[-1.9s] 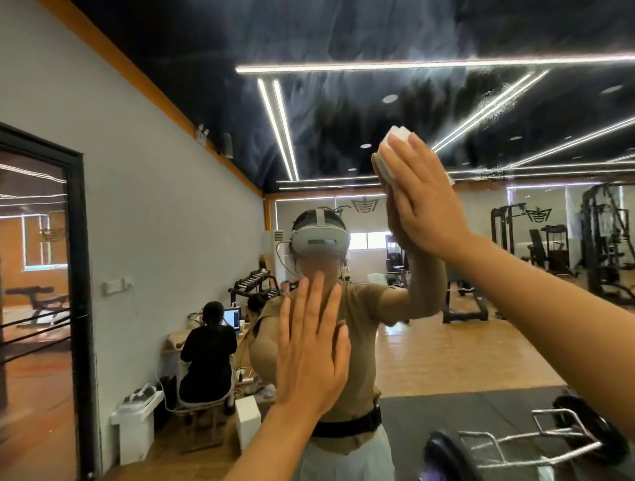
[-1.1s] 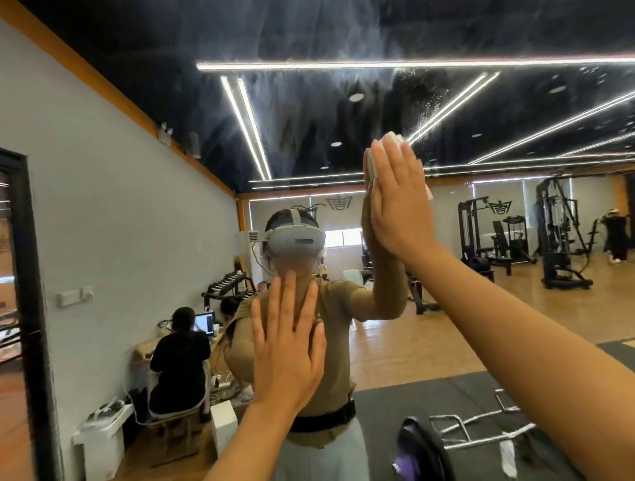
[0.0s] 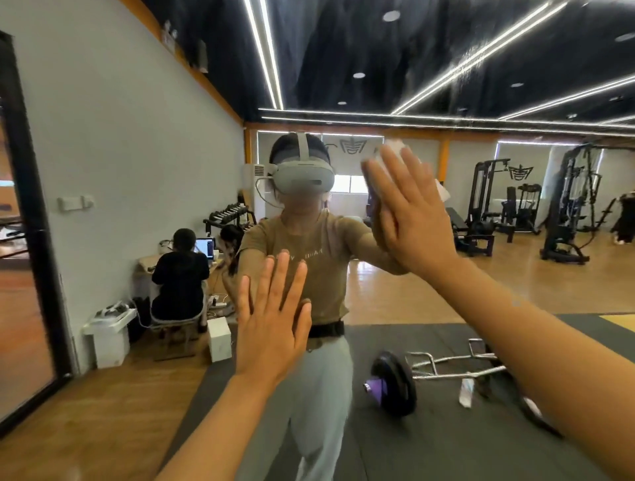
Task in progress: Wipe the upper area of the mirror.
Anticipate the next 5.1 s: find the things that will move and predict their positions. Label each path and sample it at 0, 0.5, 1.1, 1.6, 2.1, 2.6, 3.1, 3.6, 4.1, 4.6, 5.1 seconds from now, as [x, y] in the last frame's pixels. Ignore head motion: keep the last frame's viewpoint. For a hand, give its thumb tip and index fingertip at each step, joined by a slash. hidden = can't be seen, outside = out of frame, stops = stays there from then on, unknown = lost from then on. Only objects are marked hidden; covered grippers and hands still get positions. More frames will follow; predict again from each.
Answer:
white folded paper towel: [403, 177] [378, 335] [380, 150] [350, 344] [360, 153] [309, 332] [338, 136] [287, 326] [314, 133] [254, 321] [247, 96]
left hand: [304, 302]/[296, 260] [304, 305]/[297, 264] [304, 303]/[296, 262] [297, 306]/[293, 264] [230, 314]/[217, 270] [226, 318]/[216, 273] [225, 319]/[214, 274] [226, 319]/[215, 274] [227, 318]/[217, 272] [158, 319]/[140, 273] [105, 281]/[82, 233]
right hand: [383, 201]/[376, 160] [349, 362]/[346, 323] [358, 162]/[361, 119] [326, 377]/[312, 342] [331, 159]/[335, 114] [288, 364]/[269, 332] [308, 146]/[311, 100] [276, 358]/[248, 329] [281, 149]/[280, 102] [249, 349]/[205, 331] [207, 102]/[218, 58]

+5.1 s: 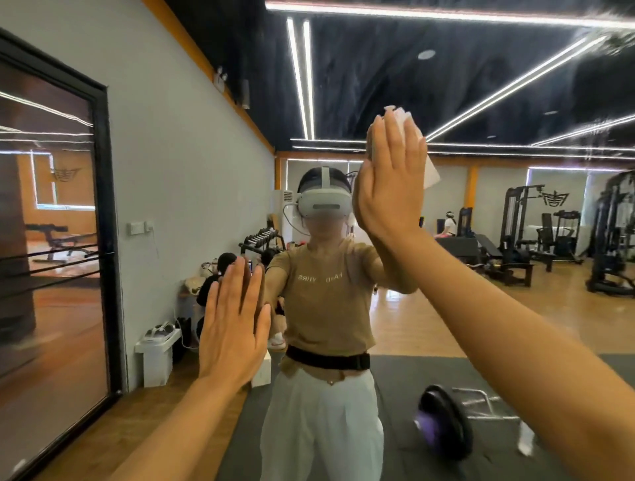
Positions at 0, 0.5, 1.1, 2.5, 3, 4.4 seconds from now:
white folded paper towel: [405, 151] [338, 316] [305, 144] [246, 317] [260, 199] [325, 384]
left hand: [264, 304]/[251, 262] [247, 310]/[241, 268] [237, 311]/[235, 272] [188, 299]/[185, 258] [204, 335]/[194, 294] [259, 407]/[234, 368]
right hand: [371, 156]/[380, 121] [320, 350]/[298, 320] [279, 159]/[282, 121] [224, 350]/[207, 316] [250, 212]/[245, 174] [308, 420]/[295, 384]

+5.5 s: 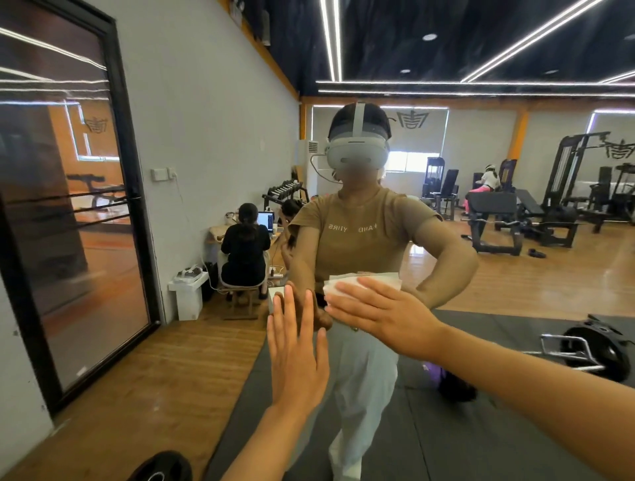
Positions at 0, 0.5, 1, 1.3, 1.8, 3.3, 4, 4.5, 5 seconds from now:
white folded paper towel: [362, 288] [419, 114] [413, 333] [494, 112] [444, 297] [565, 133] [530, 288] [522, 336] [511, 387]
left hand: [320, 326]/[303, 288] [317, 326]/[302, 288] [359, 330]/[356, 288] [372, 321]/[371, 279] [376, 321]/[371, 281] [378, 322]/[372, 281] [391, 330]/[373, 280] [408, 334]/[375, 290] [430, 361]/[412, 326]
right hand: [362, 311]/[329, 300] [409, 151]/[405, 106] [424, 350]/[388, 342] [482, 154]/[479, 109] [436, 325]/[408, 301] [558, 148]/[588, 100] [511, 321]/[507, 272] [487, 357]/[493, 324] [480, 405]/[479, 374]

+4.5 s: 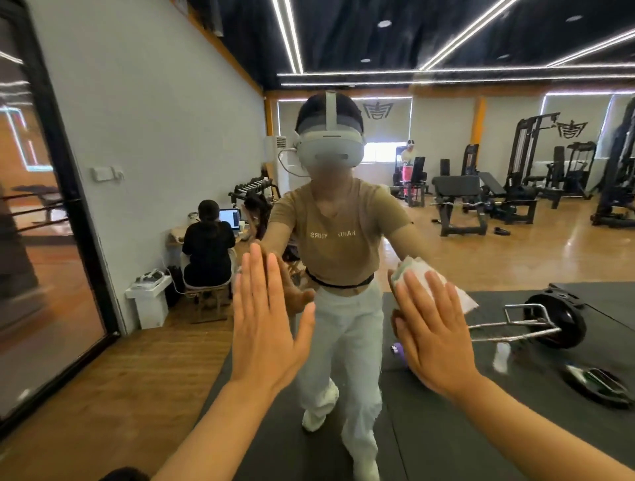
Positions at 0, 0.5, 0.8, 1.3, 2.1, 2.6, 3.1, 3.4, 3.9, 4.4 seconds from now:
white folded paper towel: [429, 286] [426, 344] [414, 373] [433, 225] [384, 310] [361, 357] [387, 233] [319, 332] [315, 290] [301, 359]
left hand: [309, 297]/[267, 250] [343, 327]/[318, 290] [342, 330]/[320, 292] [343, 333]/[322, 293] [331, 332]/[322, 296] [309, 342]/[300, 305] [265, 375]/[247, 348] [260, 373]/[246, 342] stops
right hand: [398, 314]/[398, 277] [398, 368]/[394, 335] [396, 393]/[382, 367] [423, 247]/[422, 204] [392, 334]/[371, 309] [349, 380]/[326, 362] [380, 256]/[370, 215] [306, 348]/[287, 327] [325, 309]/[305, 294] [296, 385]/[269, 376]

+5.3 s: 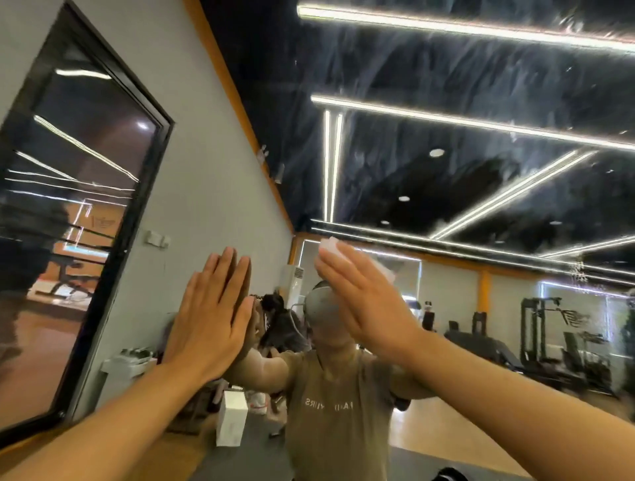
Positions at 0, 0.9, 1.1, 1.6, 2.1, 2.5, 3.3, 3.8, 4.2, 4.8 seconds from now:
white folded paper towel: [355, 262] [306, 229] [270, 295] [301, 135] [228, 289] [252, 120] [220, 173] [209, 324] [208, 325] [229, 293]
left hand: [252, 295]/[241, 250] [206, 290]/[205, 247] [206, 294]/[205, 249] [200, 295]/[202, 250] [185, 305]/[175, 259] [161, 298]/[166, 254] [133, 284]/[136, 250] [146, 342]/[143, 301] [169, 378]/[154, 329] [167, 370]/[159, 324]
right hand: [332, 292]/[319, 260] [288, 254]/[280, 222] [273, 328]/[239, 305] [297, 155]/[296, 131] [252, 314]/[205, 304] [251, 135]/[249, 132] [229, 201]/[207, 176] [216, 376]/[169, 337] [241, 377]/[199, 343] [219, 337]/[198, 298]

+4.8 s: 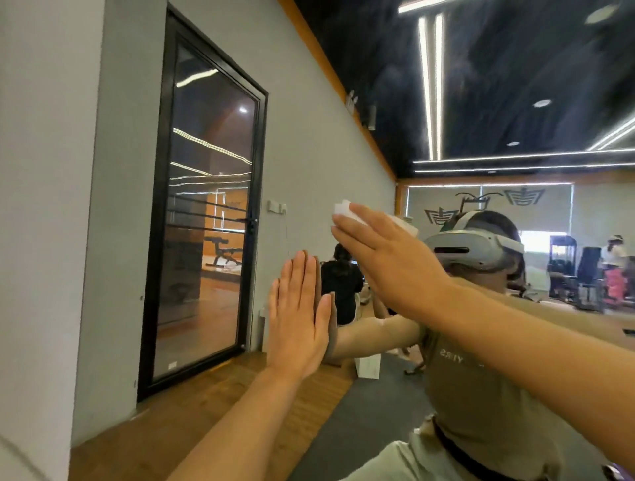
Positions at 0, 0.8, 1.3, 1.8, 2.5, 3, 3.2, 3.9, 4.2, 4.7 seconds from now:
white folded paper towel: [367, 218] [473, 140] [464, 374] [579, 214] outside outside outside outside outside outside
left hand: [325, 293]/[310, 253] [317, 299]/[301, 256] [377, 348]/[367, 293] [453, 369]/[443, 313] [456, 366]/[439, 309] [578, 394]/[549, 324] [571, 392]/[544, 326] [579, 394]/[551, 325] stops
right hand: [365, 264]/[339, 226] [470, 188]/[463, 136] [487, 400]/[439, 380] [573, 265]/[565, 209] outside outside outside outside outside outside

